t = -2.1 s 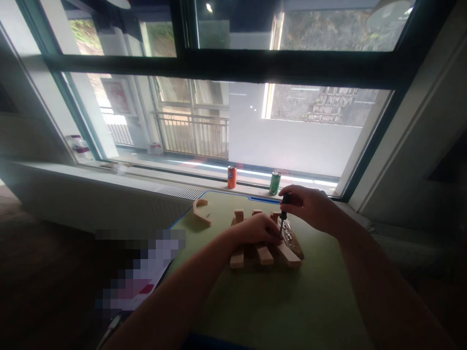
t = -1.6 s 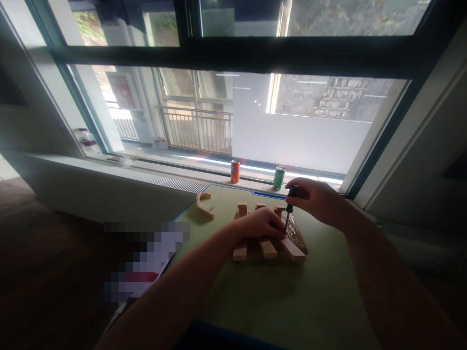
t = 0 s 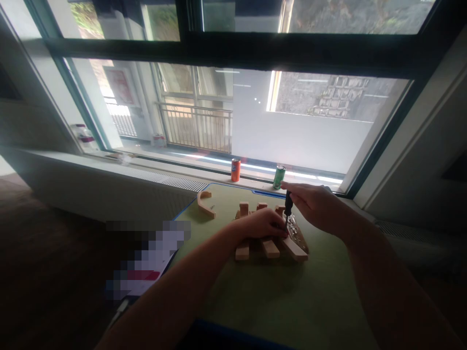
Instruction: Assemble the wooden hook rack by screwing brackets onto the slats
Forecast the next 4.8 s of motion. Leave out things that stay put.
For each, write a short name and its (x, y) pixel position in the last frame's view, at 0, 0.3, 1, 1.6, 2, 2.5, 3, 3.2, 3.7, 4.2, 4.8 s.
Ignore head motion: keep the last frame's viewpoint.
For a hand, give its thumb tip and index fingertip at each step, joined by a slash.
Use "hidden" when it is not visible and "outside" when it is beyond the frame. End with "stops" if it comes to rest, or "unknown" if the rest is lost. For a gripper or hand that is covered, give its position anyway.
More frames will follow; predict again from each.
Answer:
right hand: (291, 196)/(280, 186) (284, 196)/(285, 193) (287, 197)/(281, 187) (294, 194)/(286, 188) (290, 199)/(284, 190) (290, 199)/(290, 194) (291, 199)/(295, 199) (294, 198)/(283, 191) (290, 196)/(280, 189) (289, 197)/(287, 194) (286, 202)/(286, 196)

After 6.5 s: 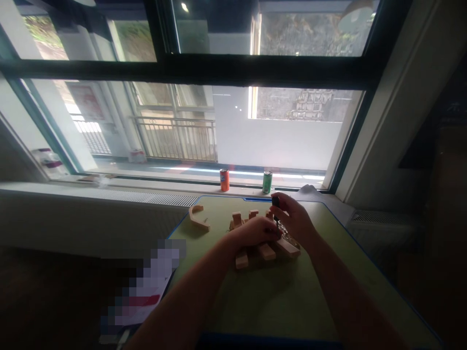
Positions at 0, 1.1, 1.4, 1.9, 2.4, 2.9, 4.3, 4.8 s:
black-handled screwdriver: (277, 209) (281, 209) (276, 211) (279, 212) (280, 210) (283, 212) (282, 223) (302, 251)
right hand: (275, 210)/(273, 197) (277, 216)/(275, 208) (278, 215)/(276, 209) (281, 212)/(279, 209) (281, 212)/(277, 206) (286, 209)/(278, 201) (286, 217)/(276, 203) (289, 220)/(280, 213)

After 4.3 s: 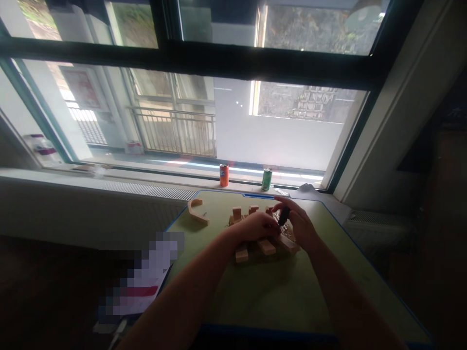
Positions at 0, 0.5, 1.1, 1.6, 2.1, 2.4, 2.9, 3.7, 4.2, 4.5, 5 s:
black-handled screwdriver: (283, 217) (301, 245) (306, 245) (287, 209) (279, 207) (278, 208) (277, 208) (278, 211) (275, 207) (279, 208) (279, 206)
left hand: (278, 233)/(282, 232) (278, 232)/(283, 232) (277, 232)/(281, 231) (279, 233)/(282, 233) (278, 233)/(281, 232) (277, 233)/(281, 233) (279, 232)/(281, 232) (277, 225)/(278, 224) stops
right hand: (287, 212)/(277, 198) (289, 214)/(281, 207) (315, 261)/(297, 236) (283, 213)/(282, 206) (280, 204)/(274, 195) (277, 201)/(272, 195) (273, 202)/(268, 192) (275, 206)/(272, 202) (273, 213)/(274, 205) (275, 209)/(277, 210) (272, 210)/(279, 207)

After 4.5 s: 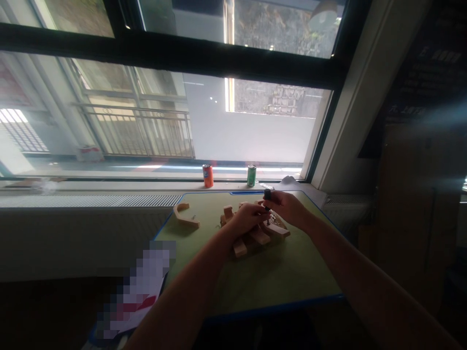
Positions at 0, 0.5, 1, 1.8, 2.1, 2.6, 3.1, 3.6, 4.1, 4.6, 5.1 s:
black-handled screwdriver: (268, 202) (268, 200) (268, 201) (262, 203) (267, 204) (266, 205) (267, 204) (266, 201) (263, 203) (266, 204) (288, 218)
left hand: (270, 218)/(269, 219) (269, 218)/(268, 219) (269, 215)/(268, 211) (267, 212)/(266, 209) (270, 213)/(272, 209) (268, 213)/(269, 208) (269, 214)/(270, 211) (267, 211)/(270, 209) (267, 214)/(269, 213) (268, 214)/(271, 214) (255, 220)/(260, 216)
right hand: (265, 204)/(266, 205) (262, 205)/(267, 201) (263, 201)/(270, 199) (257, 198)/(258, 195) (263, 197)/(262, 192) (260, 197)/(265, 198) (262, 198)/(270, 198) (262, 199)/(266, 196) (257, 202)/(267, 203) (262, 201)/(272, 204) (281, 205)/(277, 214)

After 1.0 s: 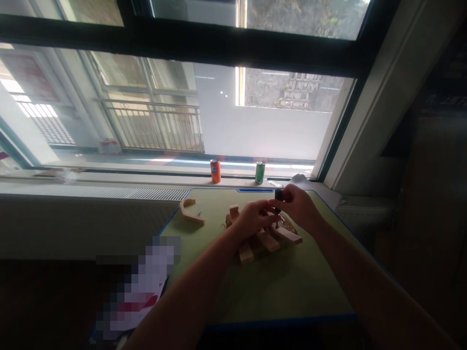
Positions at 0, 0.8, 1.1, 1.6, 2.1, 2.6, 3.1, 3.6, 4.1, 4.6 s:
black-handled screwdriver: (278, 202) (272, 204) (278, 206) (276, 206) (277, 206) (276, 202) (273, 205) (276, 205) (299, 221) (297, 223)
left hand: (279, 219)/(278, 213) (277, 215)/(276, 211) (280, 217)/(282, 211) (279, 216)/(279, 210) (279, 217)/(280, 213) (277, 214)/(280, 211) (277, 216)/(279, 215) (278, 217)/(281, 217) (264, 222)/(269, 219) (206, 187)/(213, 192)
right hand: (273, 203)/(281, 200) (267, 199)/(267, 195) (273, 199)/(272, 192) (270, 199)/(275, 199) (272, 200)/(281, 199) (272, 200)/(276, 197) (267, 203)/(277, 204) (272, 203)/(283, 206) (292, 206)/(287, 216) (283, 219)/(286, 225)

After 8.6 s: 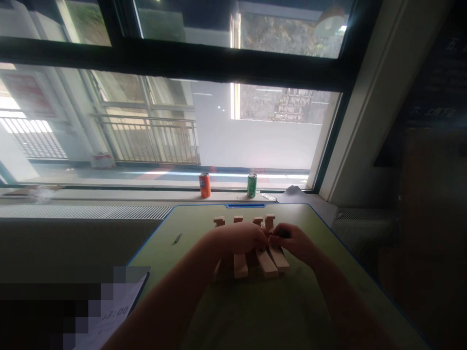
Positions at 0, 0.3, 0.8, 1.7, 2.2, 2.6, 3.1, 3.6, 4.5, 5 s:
black-handled screwdriver: (286, 235) (287, 234) (295, 230) (294, 240) (297, 241) (296, 238) (296, 239) (294, 242) stops
small metal screw: hidden hidden hidden hidden (194, 245) (198, 237) (179, 225) (281, 227) (274, 232) hidden
left hand: (262, 246)/(270, 248) (260, 245)/(271, 248) (259, 233)/(266, 236) (190, 242)/(187, 234) (196, 245)/(198, 245) (199, 241)/(201, 237) (184, 223)/(182, 219) (281, 229)/(284, 224) (273, 231)/(277, 229) (274, 232)/(275, 232)
right hand: (272, 239)/(274, 238) (272, 238)/(273, 237) (280, 227)/(282, 235) (290, 234)/(288, 232) (290, 234)/(289, 231) (289, 232)/(287, 229) (288, 232)/(284, 227) (285, 227)/(283, 229) (278, 241)/(281, 246) (278, 245)/(279, 245)

